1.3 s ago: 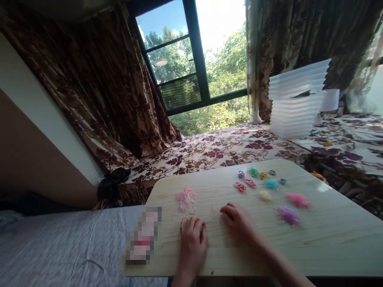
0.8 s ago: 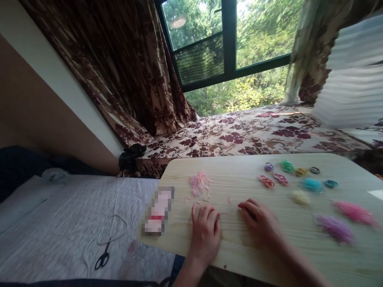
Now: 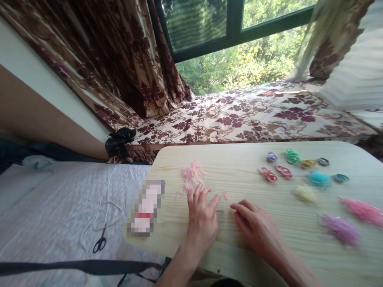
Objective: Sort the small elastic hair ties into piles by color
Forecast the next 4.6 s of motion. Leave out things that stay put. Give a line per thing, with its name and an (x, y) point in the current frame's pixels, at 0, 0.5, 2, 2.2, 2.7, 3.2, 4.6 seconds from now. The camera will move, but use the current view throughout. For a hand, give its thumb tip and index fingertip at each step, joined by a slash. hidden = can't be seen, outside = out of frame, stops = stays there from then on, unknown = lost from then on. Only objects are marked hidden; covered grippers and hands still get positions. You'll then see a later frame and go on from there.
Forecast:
small pink hair tie: (226, 195) (210, 194) hidden hidden hidden hidden (213, 193)
small purple hair tie: (221, 210) (221, 210) (296, 216) (330, 221) (368, 236) (371, 236) hidden
left hand: (209, 207)/(222, 194) (200, 201)/(208, 192) (221, 210)/(230, 208) (225, 209)/(233, 208) (227, 212)/(235, 211) (225, 209)/(232, 209) (192, 193)/(195, 196)
right hand: (236, 211)/(227, 208) (228, 212)/(224, 214) (298, 216)/(296, 225) (333, 222)/(329, 231) (371, 236)/(365, 243) (375, 237)/(367, 239) (239, 211)/(236, 209)

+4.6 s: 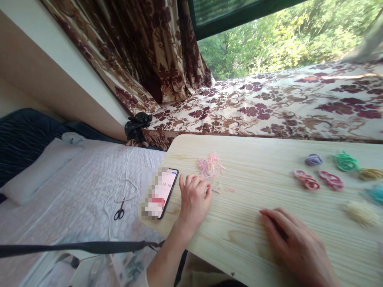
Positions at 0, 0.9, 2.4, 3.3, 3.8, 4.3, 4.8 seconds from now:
small purple hair tie: (215, 191) (219, 190) (270, 226) (300, 243) outside outside hidden
left hand: (208, 187)/(211, 190) (215, 185)/(218, 188) (261, 223)/(270, 232) (271, 229)/(282, 238) (265, 222)/(275, 227) (251, 216)/(259, 219) (208, 199)/(215, 200)
right hand: (265, 218)/(260, 213) (268, 218)/(261, 214) (280, 236)/(275, 230) (305, 245)/(297, 249) outside outside (273, 231)/(265, 224)

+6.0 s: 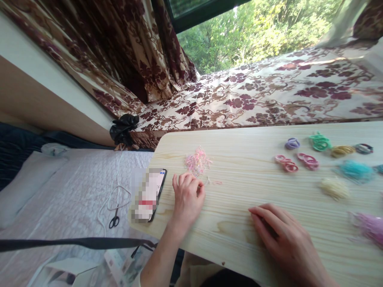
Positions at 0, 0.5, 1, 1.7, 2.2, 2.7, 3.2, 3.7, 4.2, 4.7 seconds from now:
small purple hair tie: hidden hidden (228, 241) (228, 241) (239, 228) (286, 230) outside hidden hidden hidden
left hand: (201, 184)/(203, 189) (199, 183)/(201, 188) (197, 187)/(202, 189) (224, 230)/(226, 236) (231, 223)/(235, 230) (250, 217)/(259, 225) (232, 205)/(236, 205) (204, 194)/(208, 196) (204, 194)/(207, 197) (210, 193)/(210, 198)
right hand: (256, 215)/(250, 212) (256, 215)/(250, 211) (255, 214)/(250, 211) (254, 214)/(249, 213) (258, 232)/(247, 227) (293, 231)/(284, 234) outside (322, 234)/(317, 221) (236, 206)/(233, 209) (225, 200)/(221, 201)

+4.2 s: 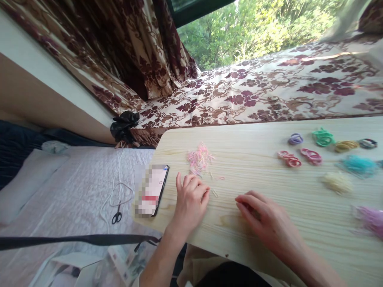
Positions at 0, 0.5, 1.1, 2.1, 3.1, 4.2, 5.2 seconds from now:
small pale yellow hair tie: (214, 193) (216, 192) (237, 192) (351, 179) hidden hidden hidden
small pale yellow hair tie: (211, 175) (211, 175) (211, 175) (211, 175) (210, 176) (251, 197) (355, 182)
left hand: (207, 189)/(210, 192) (213, 189)/(213, 193) (232, 193)/(235, 198) (205, 181)/(209, 180) (208, 176)/(210, 180) (247, 197)/(248, 204) (220, 188)/(225, 187)
right hand: (240, 201)/(236, 204) (228, 195)/(224, 196) (244, 193)/(237, 196) (362, 182)/(351, 179) (259, 202)/(254, 205) (263, 202)/(254, 198) (365, 182)/(352, 182)

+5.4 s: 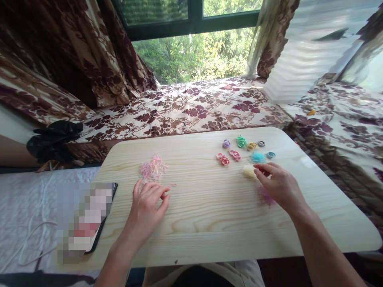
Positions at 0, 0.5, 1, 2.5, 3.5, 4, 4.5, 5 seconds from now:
small pink hair tie: (173, 185) (173, 185) (173, 185) (202, 199) (292, 177) hidden hidden hidden
left hand: (165, 194)/(170, 193) (146, 192)/(151, 193) (140, 195)/(145, 197) (197, 197)/(198, 203) (172, 191)/(175, 190) (143, 192)/(148, 193) (143, 194)/(148, 194) (144, 194)/(146, 200)
right hand: (255, 168)/(252, 168) (230, 184)/(229, 181) (203, 202)/(202, 203) (209, 200)/(205, 197) (295, 176)/(292, 175) (196, 202)/(193, 202) (181, 203)/(179, 208) (181, 204)/(179, 209)

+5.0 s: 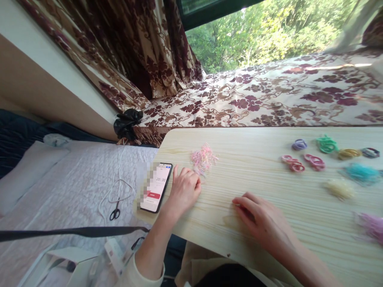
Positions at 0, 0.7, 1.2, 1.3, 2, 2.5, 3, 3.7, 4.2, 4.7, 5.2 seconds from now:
small pink hair tie: (200, 183) (246, 202) outside outside hidden hidden hidden hidden hidden hidden hidden
small purple hair tie: hidden hidden hidden hidden hidden (194, 189) (208, 198) (251, 208) outside outside hidden
left hand: (197, 181)/(198, 187) (239, 200)/(240, 207) (248, 201)/(255, 200) (248, 202)/(253, 200) (200, 185)/(205, 184) (194, 191)/(195, 195) (203, 193)/(206, 200) (238, 204)/(243, 211) (235, 199)/(242, 198) (228, 194)/(232, 193) (195, 189)/(195, 185)
right hand: (238, 203)/(233, 207) (254, 204)/(247, 205) outside outside (299, 219)/(288, 212) (242, 207)/(236, 207) (240, 205)/(236, 208) (259, 209)/(252, 211) outside outside (257, 209)/(249, 210)

